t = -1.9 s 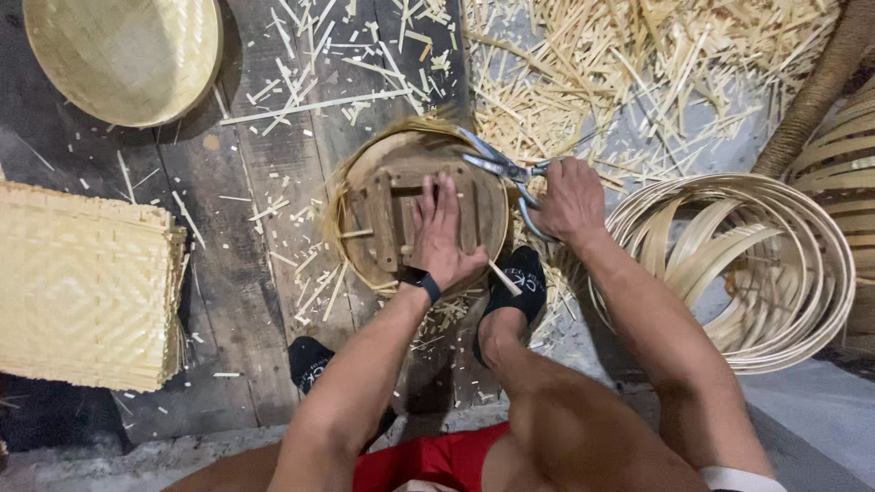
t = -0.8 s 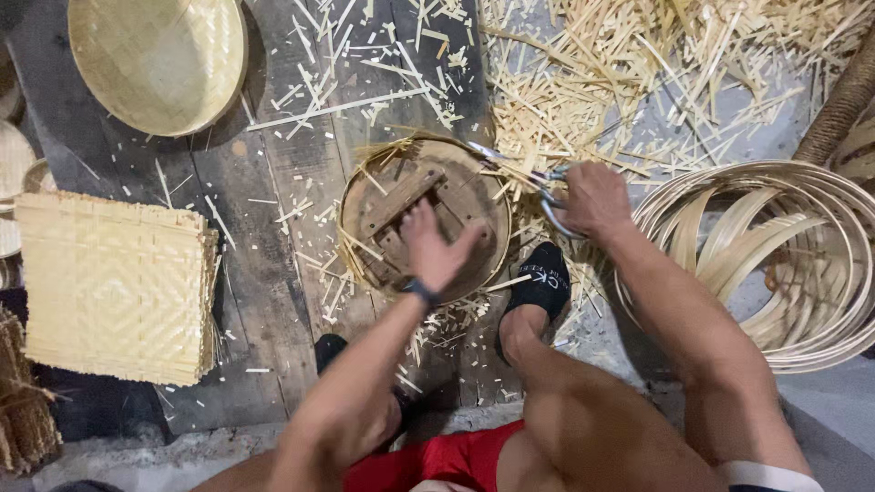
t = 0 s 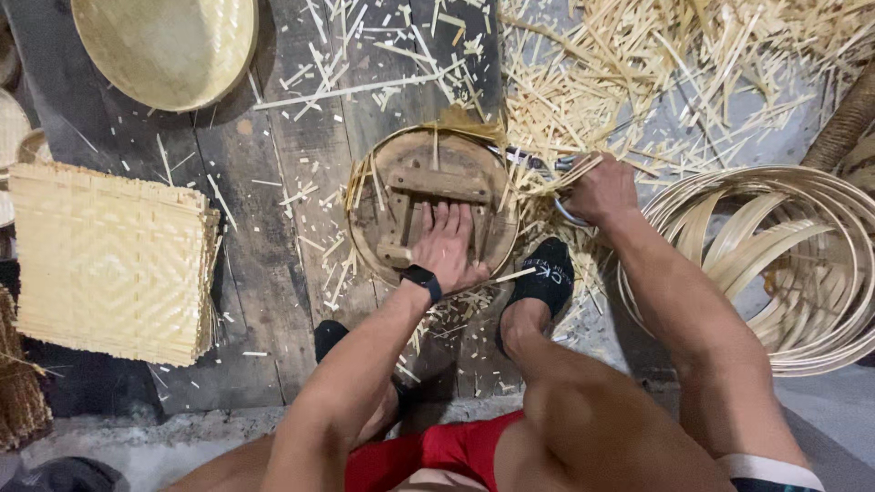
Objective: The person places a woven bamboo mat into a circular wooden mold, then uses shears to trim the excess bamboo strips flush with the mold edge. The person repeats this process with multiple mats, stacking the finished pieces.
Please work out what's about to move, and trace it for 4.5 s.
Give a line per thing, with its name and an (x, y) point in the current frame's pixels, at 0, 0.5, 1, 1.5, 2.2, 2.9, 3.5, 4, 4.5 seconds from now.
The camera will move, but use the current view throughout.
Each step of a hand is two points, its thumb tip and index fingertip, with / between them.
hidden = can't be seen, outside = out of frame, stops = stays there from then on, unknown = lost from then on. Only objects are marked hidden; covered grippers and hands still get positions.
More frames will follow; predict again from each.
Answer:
metal shears: (547, 168) (533, 161) (529, 161) (509, 156) (520, 161) (518, 160) (618, 168) (618, 134) (618, 147)
round wooden mold: (432, 209) (435, 212) (429, 211) (432, 214) (427, 218) (429, 227) (423, 227) (444, 231) (438, 233)
round woven bamboo tray: (432, 209) (435, 212) (429, 211) (432, 214) (427, 218) (429, 227) (423, 227) (444, 231) (438, 233)
left hand: (484, 269)/(460, 203) (458, 290)/(465, 224) (484, 216)/(418, 172) (480, 254)/(450, 181) (444, 284)/(471, 219) (428, 295)/(470, 252) (503, 265)/(515, 236) (561, 39)/(535, 13) (457, 155)/(445, 151)
right hand: (547, 186)/(564, 177) (532, 186)/(562, 155) (530, 186)/(574, 178) (546, 177)/(563, 163) (548, 173)/(558, 145) (543, 173)/(551, 168) (608, 181)/(627, 172) (580, 177)/(613, 167) (493, 224)/(501, 227)

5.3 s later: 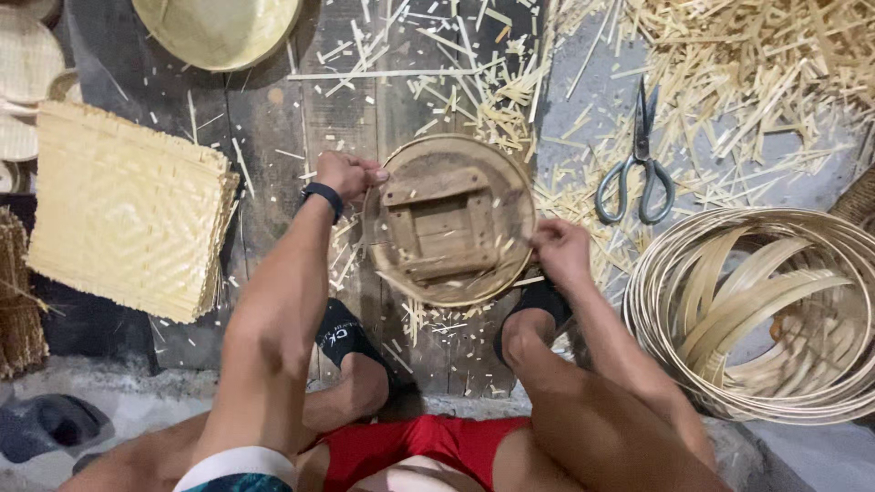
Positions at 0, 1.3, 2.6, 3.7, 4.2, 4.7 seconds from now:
round wooden mold: (448, 219) (450, 197) (555, 212) (440, 189) (440, 189) hidden
round woven bamboo tray: (448, 221) (451, 202) outside stops
square woven bamboo mat: (130, 210) (130, 210) (130, 210) (128, 210) outside (444, 184)
left hand: (391, 169)/(383, 165) (418, 245)/(416, 255) (476, 173)/(482, 183) (216, 240)/(207, 227) (126, 197)/(105, 178) (408, 256)/(391, 233)
right hand: (529, 227)/(533, 222) (477, 244)/(504, 198) (645, 207)/(599, 181) (517, 238)/(518, 232) (526, 224)/(520, 229) (533, 195)/(543, 209)

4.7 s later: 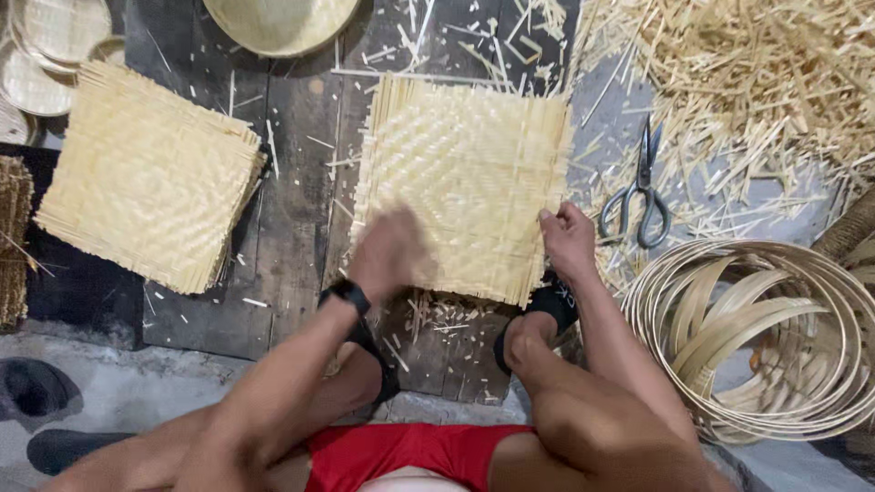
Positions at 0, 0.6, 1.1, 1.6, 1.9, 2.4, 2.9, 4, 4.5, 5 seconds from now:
square woven bamboo mat: (462, 189) (470, 181) (462, 178) (410, 168) (421, 153) (432, 153) (467, 179) stops
thin bamboo hoop: hidden hidden hidden hidden hidden (755, 334) outside (545, 357) (521, 146) (487, 141)
left hand: (417, 255)/(403, 232) (397, 213)/(382, 204) (381, 200)/(370, 195) (345, 184)/(331, 183) (358, 172)/(344, 171) (372, 153)/(313, 130) (436, 83)/(423, 32) (483, 132)/(495, 221) (319, 59)/(347, 84) (327, 82)/(355, 95)
right hand: (541, 211)/(549, 226) (460, 247)/(462, 202) (455, 248)/(458, 201) (654, 287)/(687, 272) (641, 384)/(667, 367) (704, 377)/(717, 368) outside (482, 216)/(545, 207) (769, 132)/(693, 133) (654, 158)/(655, 139)

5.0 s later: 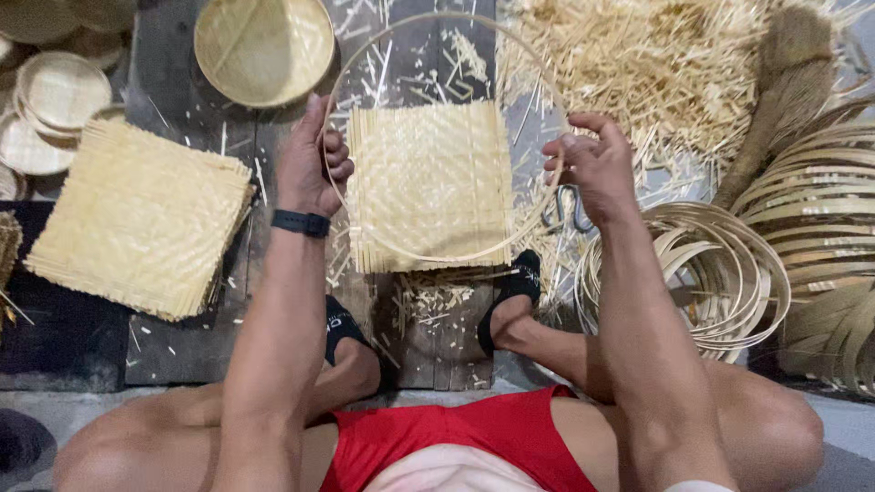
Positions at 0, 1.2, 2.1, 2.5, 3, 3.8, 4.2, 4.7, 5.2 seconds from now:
square woven bamboo mat: (429, 186) (429, 186) (428, 193) (438, 199) (437, 204) (434, 208) (428, 198) (434, 183) (433, 203)
thin bamboo hoop: (443, 139) (432, 195) (431, 207) (446, 211) (446, 215) (434, 222) (425, 211) (431, 191) (433, 210)
left hand: (314, 105)/(336, 116) (357, 201)/(352, 193) (391, 148)/(379, 136) (430, 139)/(426, 137) (433, 138)/(433, 140) (402, 138)/(396, 144) (381, 143)/(372, 154) (395, 168)/(369, 148) (362, 173)/(356, 187)
right hand: (566, 138)/(565, 127) (504, 188)/(508, 184) (455, 215)/(469, 187) (410, 281)/(406, 234) (436, 199)/(441, 169) (470, 136)/(468, 159) (430, 189)/(444, 171) (401, 250)/(404, 213) (507, 176)/(519, 173)

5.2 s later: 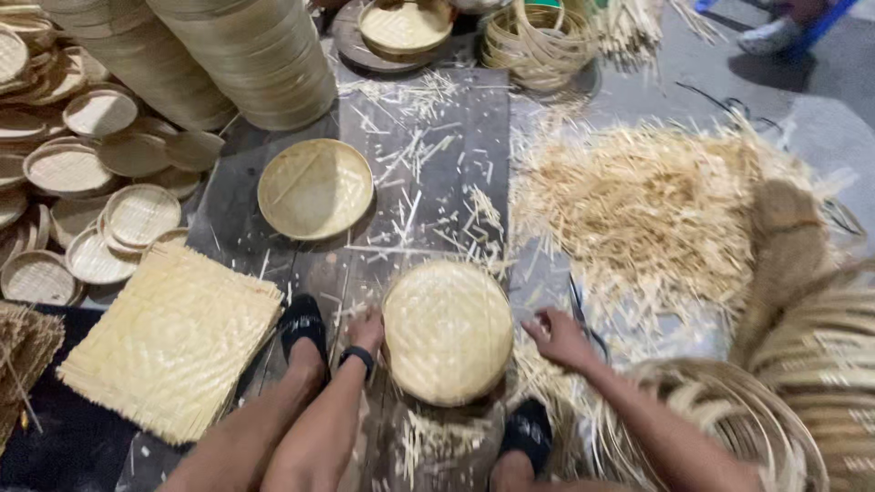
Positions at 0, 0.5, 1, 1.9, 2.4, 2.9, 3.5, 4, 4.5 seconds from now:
metal shears: (581, 314) (581, 314) (581, 314) (579, 331) (542, 351) (525, 330) (544, 338) (527, 325) (515, 319)
round wooden mold: hidden (459, 298) (458, 352) (455, 357) (448, 352) (447, 352) (450, 351) (452, 356) (446, 358)
square woven bamboo mat: (447, 332) (461, 321) (457, 357) (455, 358) (448, 352) (447, 352) (449, 351) (451, 356) (445, 358)
thin bamboo hoop: (447, 336) (461, 313) (457, 355) (455, 357) (448, 352) (447, 352) (450, 351) (452, 356) (446, 358)
left hand: (382, 297)/(375, 308) (350, 288)/(367, 292) (422, 351)/(388, 332) (497, 364)/(457, 316) (494, 332)/(439, 330) (497, 350)/(446, 330) (497, 385)/(463, 338) (480, 409)/(468, 350) (454, 420)/(467, 362)
right hand: (520, 316)/(531, 311) (555, 287)/(525, 292) (497, 335)/(512, 313) (563, 361)/(595, 348) (537, 371)/(562, 359) (536, 357)/(560, 350) (540, 349)/(559, 345) (531, 345)/(554, 335) (535, 338)/(547, 329)

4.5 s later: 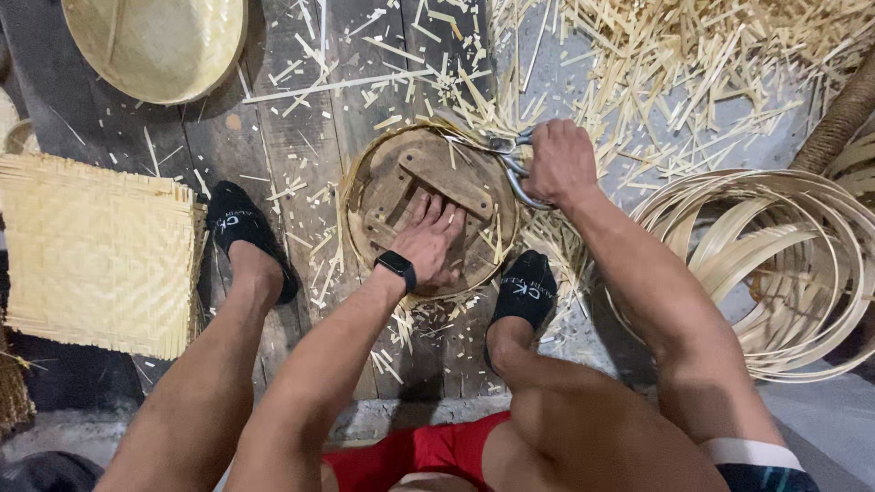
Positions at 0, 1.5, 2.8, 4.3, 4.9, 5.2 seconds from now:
metal shears: (509, 150) (533, 165) (517, 174) (535, 164) (575, 127) (579, 146)
left hand: (451, 273)/(457, 210) (462, 248)/(437, 187) (468, 257)/(443, 204) (440, 288)/(451, 229) (438, 218)/(426, 211) (445, 131)/(434, 136)
right hand: (537, 165)/(553, 149) (544, 168)/(558, 169) (532, 202)/(556, 191) (539, 177)/(562, 170) (568, 166)/(601, 147) (505, 206)/(513, 201)

